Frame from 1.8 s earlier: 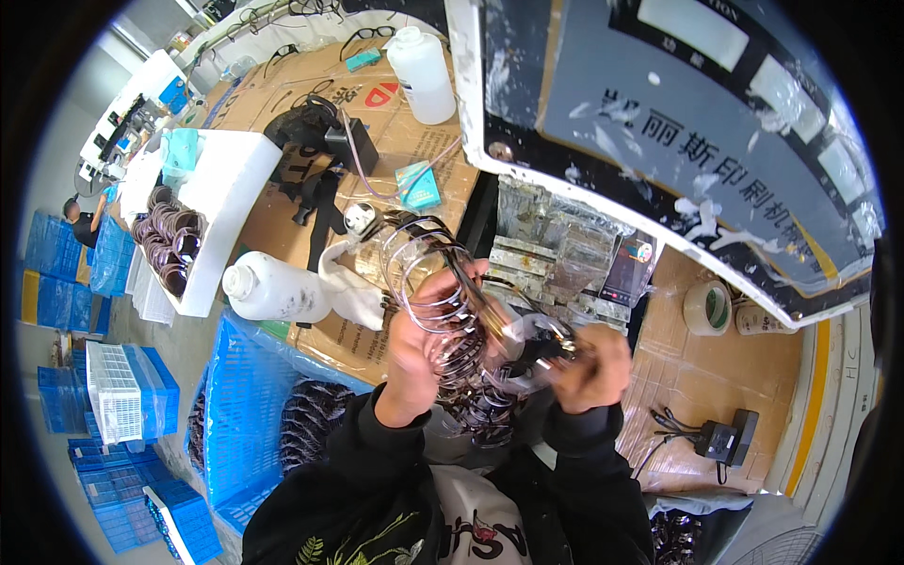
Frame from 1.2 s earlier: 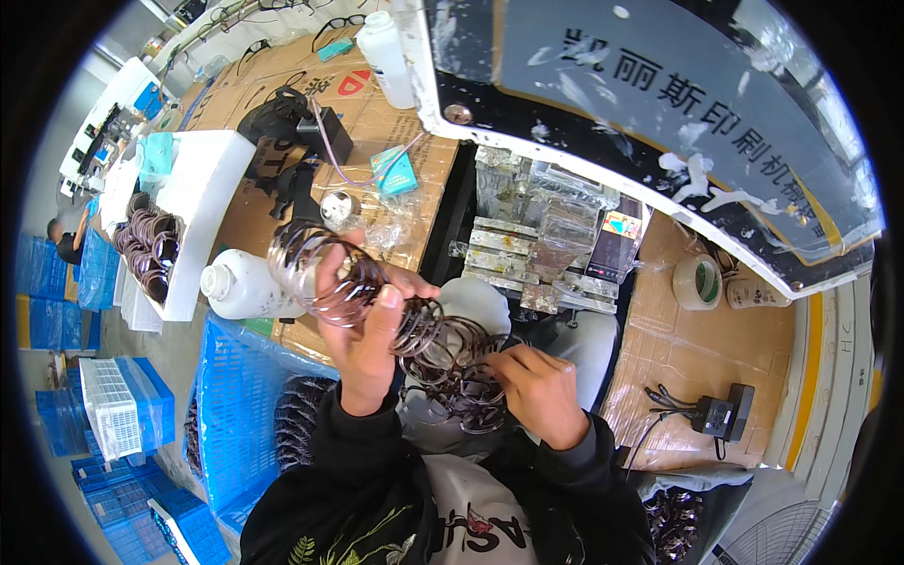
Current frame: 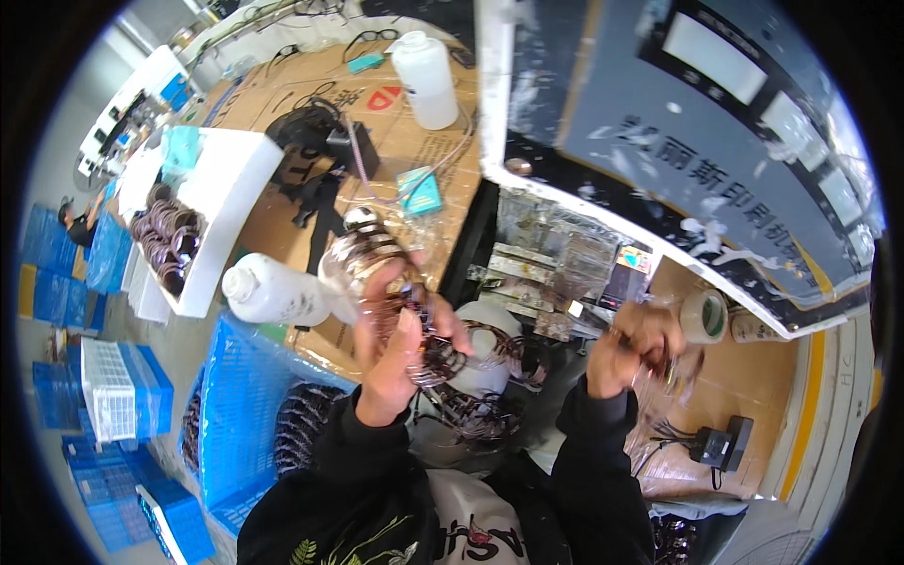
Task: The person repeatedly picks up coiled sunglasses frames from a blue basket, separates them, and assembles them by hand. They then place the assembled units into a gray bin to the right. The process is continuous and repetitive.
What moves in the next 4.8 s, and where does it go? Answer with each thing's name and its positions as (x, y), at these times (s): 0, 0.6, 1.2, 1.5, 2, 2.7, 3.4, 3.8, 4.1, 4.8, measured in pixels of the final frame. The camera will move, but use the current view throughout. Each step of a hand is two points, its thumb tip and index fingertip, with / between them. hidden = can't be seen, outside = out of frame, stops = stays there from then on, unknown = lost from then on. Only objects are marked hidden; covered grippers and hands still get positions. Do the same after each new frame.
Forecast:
nested stack of brown glasses frames: (391, 299) (426, 322) (373, 311) (365, 307) (358, 317) (389, 310) (387, 328) (379, 327) (359, 327) (363, 325)
brown glasses frame: (664, 364) (482, 368) hidden hidden hidden hidden hidden hidden hidden hidden
brown glasses frame: (494, 346) (495, 353) (496, 358) (501, 359) (618, 289) (652, 329) (472, 370) hidden hidden hidden
brown glasses frame: hidden hidden hidden hidden hidden hidden (508, 344) (499, 356) (517, 361) (611, 285)
left hand: (390, 317)/(411, 257) (528, 430)/(460, 270) (415, 322)/(375, 246) (353, 310)/(358, 249) (292, 321)/(352, 250) (303, 316)/(417, 262) (448, 371)/(396, 271) (394, 342)/(372, 263) (373, 336)/(352, 265) (377, 338)/(373, 273)
right hand: (637, 317)/(637, 320) (507, 377)/(511, 358) (535, 351)/(536, 336) (538, 353)/(540, 343) (657, 277)/(652, 280) (633, 302)/(638, 298) (501, 374)/(484, 365) (535, 357)/(539, 346) (567, 354)/(569, 353) (630, 268)/(629, 267)

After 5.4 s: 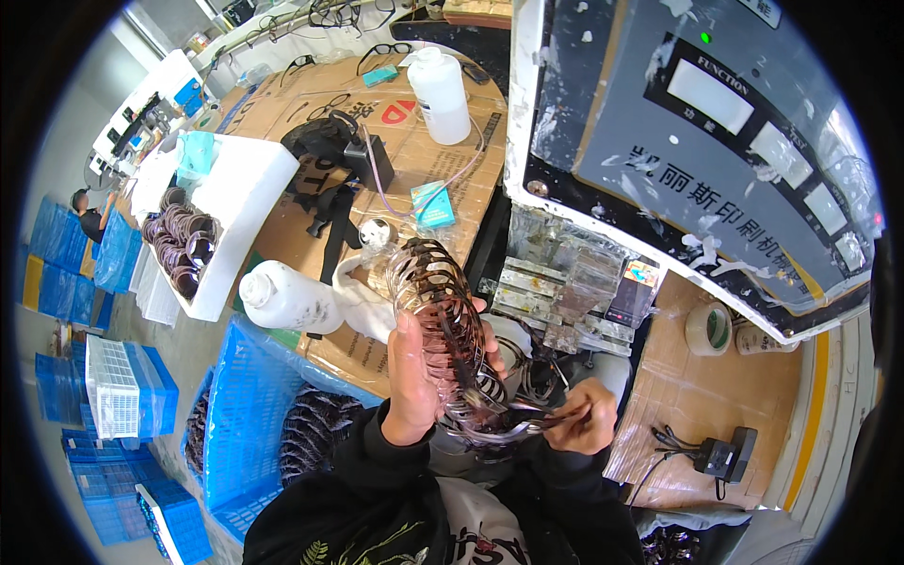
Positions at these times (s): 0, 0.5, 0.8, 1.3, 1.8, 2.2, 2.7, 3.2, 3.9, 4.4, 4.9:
nested stack of brown glasses frames: (445, 328) (455, 343) (398, 335) (385, 335) (399, 332) (417, 339) (407, 359) (375, 392) (291, 440) (258, 465) (335, 471)
brown glasses frame: (523, 421) (500, 385) hidden hidden hidden hidden hidden hidden hidden hidden hidden
brown glasses frame: (530, 360) (520, 364) (516, 365) (618, 374) (609, 282) (593, 429) (489, 412) (485, 401) hidden hidden hidden
left hand: (394, 310)/(475, 302) (496, 421)/(462, 298) (373, 360)/(385, 277) (361, 357)/(367, 277) (386, 355)/(386, 284) (377, 309)/(455, 287) (419, 346)/(461, 284) (436, 409)/(463, 296) (422, 490)/(337, 358) (279, 449)/(277, 452) (364, 431)/(371, 433)
right hand: (565, 398)/(587, 391) (523, 404)/(522, 386) (549, 367)/(555, 354) (659, 359)/(651, 357) (641, 272)/(637, 277) (627, 378)/(635, 374) (561, 408)/(547, 415) (541, 405)/(535, 386) (431, 463)/(429, 383) (580, 349)/(587, 331) (571, 354)/(577, 339)

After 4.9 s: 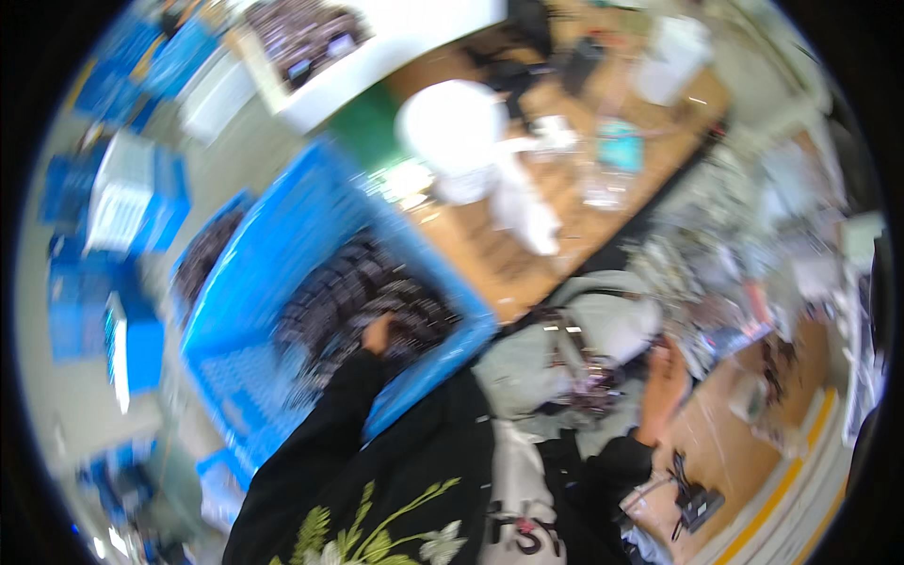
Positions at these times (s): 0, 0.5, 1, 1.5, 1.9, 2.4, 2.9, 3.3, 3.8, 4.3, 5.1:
nested stack of brown glasses frames: (346, 350) (374, 319) (480, 359) (480, 359) (480, 359) (480, 359) (480, 359) (480, 359) hidden hidden hidden
small pile of brown glasses frames: (586, 374) (586, 374) (590, 372) (572, 357) (579, 361) (570, 355) (570, 357) (589, 364) (580, 362) (558, 334) (557, 337)
brown glasses frame: (629, 314) (647, 363) (631, 409) (609, 398) (595, 364) hidden hidden hidden hidden hidden hidden
left hand: (390, 318)/(394, 323) (361, 306)/(341, 302) (564, 400)/(590, 324) (536, 382)/(542, 286) (523, 354)/(551, 296) (536, 354)/(548, 256) (525, 362)/(564, 291) (559, 368)/(578, 296) (558, 328)/(556, 316) (526, 296)/(542, 277) (609, 323)/(593, 315)
right hand: (659, 350)/(666, 339) (677, 392)/(682, 386) (667, 427)/(671, 422) (647, 409)/(654, 407) (624, 386)/(631, 363) (629, 370)/(604, 343) (625, 375)/(597, 356) (626, 385)/(632, 363) (613, 382)/(607, 351) (599, 360)/(562, 344) outside

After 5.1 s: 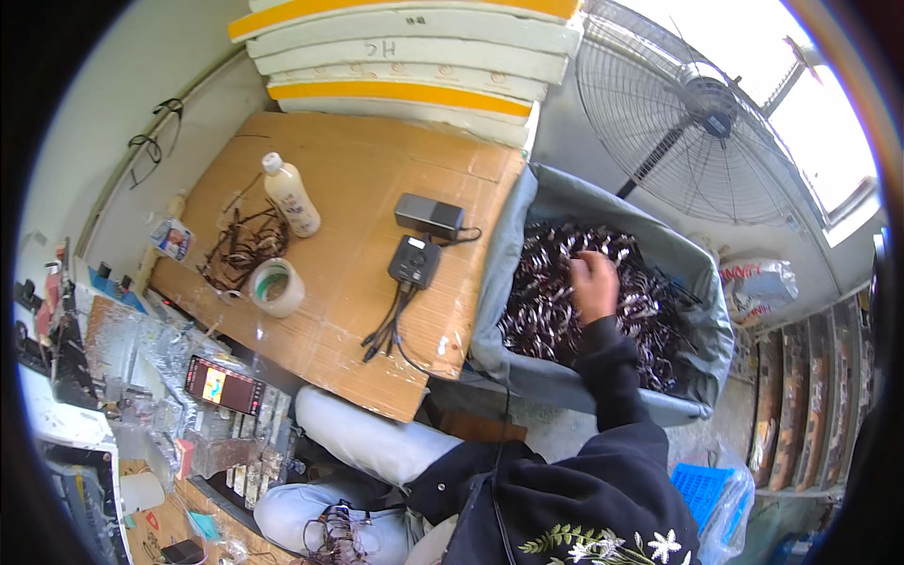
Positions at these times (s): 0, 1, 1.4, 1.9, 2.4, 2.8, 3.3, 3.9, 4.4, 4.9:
large bundle of brown glasses frames: (600, 254) (604, 252) (602, 250) (614, 239) (646, 238) (616, 240) hidden hidden (600, 243) (660, 235)
left hand: (306, 501)/(314, 502) (304, 497)/(312, 499) (305, 500)/(310, 502) (303, 507)/(308, 508) (301, 509)/(306, 510) (291, 554)/(297, 552) (307, 556)/(313, 552) (312, 553)/(316, 548) (312, 562)/(318, 556) (307, 509)/(296, 510)
right hand: (571, 268)/(583, 259) (599, 278)/(615, 260) (594, 275)/(612, 260) (612, 254)/(622, 245) (639, 255)/(645, 250) (609, 268)/(621, 252) (596, 261)/(613, 238) (583, 259)/(596, 232) (619, 265)/(628, 241) (651, 259)/(659, 249)

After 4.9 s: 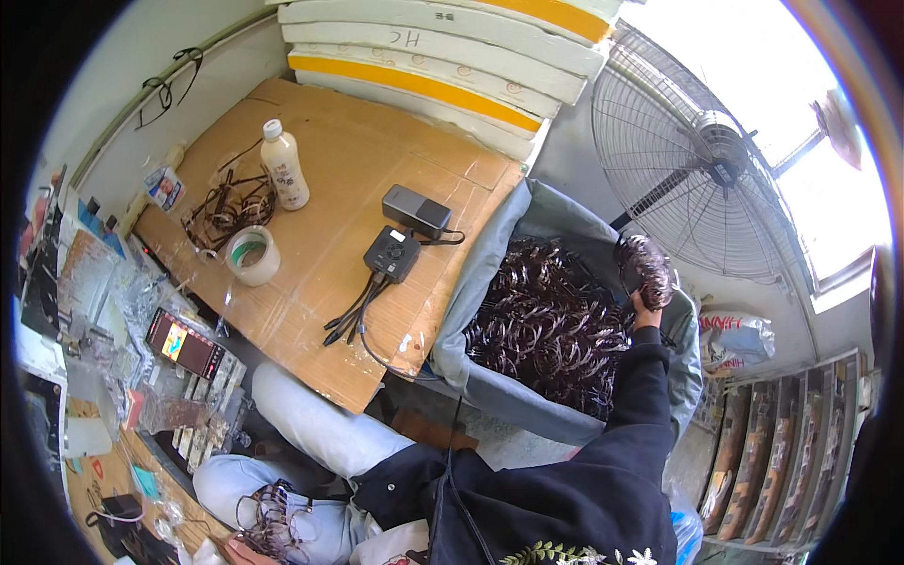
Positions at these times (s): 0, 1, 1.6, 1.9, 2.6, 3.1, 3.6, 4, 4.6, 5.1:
small pile of brown glasses frames: (275, 520) (242, 564) (242, 564) (242, 564) (242, 564) (242, 564) (242, 564) hidden hidden hidden
large bundle of brown glasses frames: (646, 271) (296, 410) (284, 426) (257, 448) (281, 492) (224, 496) (202, 482) (265, 509) (282, 514) (282, 510)
left hand: (247, 484)/(237, 483) (320, 496)/(260, 470) (317, 504)/(256, 478) (301, 509)/(243, 500) (323, 536)/(286, 506) (244, 548)/(247, 539) (219, 522)/(215, 517) (238, 535)/(225, 518) outside/(211, 540) (236, 529)/(210, 521)
right hand: (633, 294)/(642, 285) (292, 493)/(284, 471) (280, 514)/(267, 491) outside/(287, 524) (280, 556)/(235, 470) (284, 513)/(249, 464) (256, 473)/(219, 443) (296, 482)/(255, 460) (292, 459)/(288, 476) (306, 476)/(291, 464)

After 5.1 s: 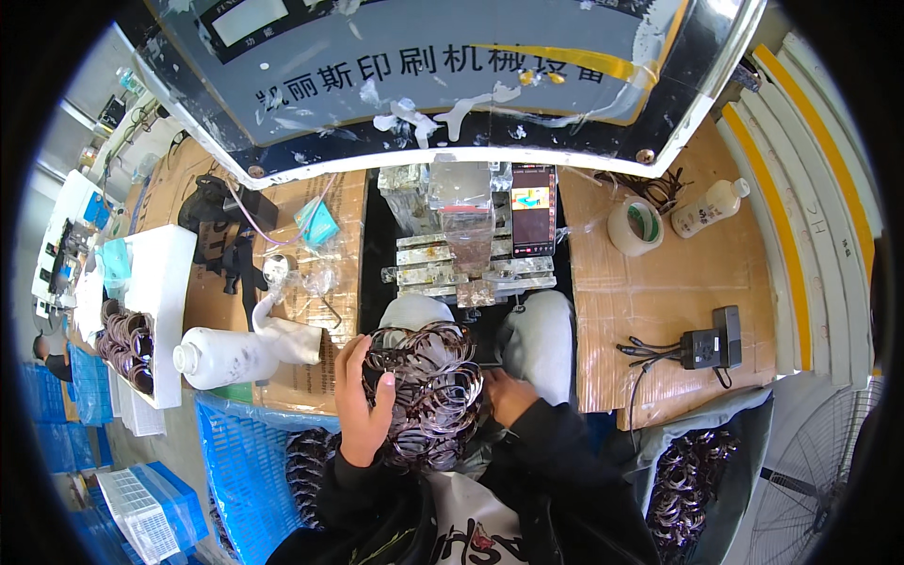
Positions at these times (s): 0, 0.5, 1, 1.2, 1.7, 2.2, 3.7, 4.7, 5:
brown glasses frame: hidden (438, 349) (430, 352) (431, 358) (558, 237) (528, 234) (299, 360) (227, 358) (256, 346)
brown glasses frame: hidden hidden hidden hidden hidden hidden (525, 228) (245, 358) (272, 346)
brown glasses frame: hidden hidden hidden hidden hidden hidden hidden (412, 399) (550, 231)
left hand: (392, 373)/(370, 338) (416, 380)/(377, 328) (419, 379)/(375, 323) (418, 377)/(383, 325) (407, 372)/(384, 327) (364, 370)/(340, 333) (285, 372)/(307, 316) (291, 351)/(262, 309) (299, 343)/(277, 308)
right hand: (472, 389)/(472, 367) (467, 344)/(468, 328) (469, 331)/(467, 327) (483, 338)/(476, 332) (554, 220)/(553, 216) (523, 215)/(530, 210) (535, 201)/(535, 203) (465, 381)/(465, 369) (565, 223)/(557, 230)

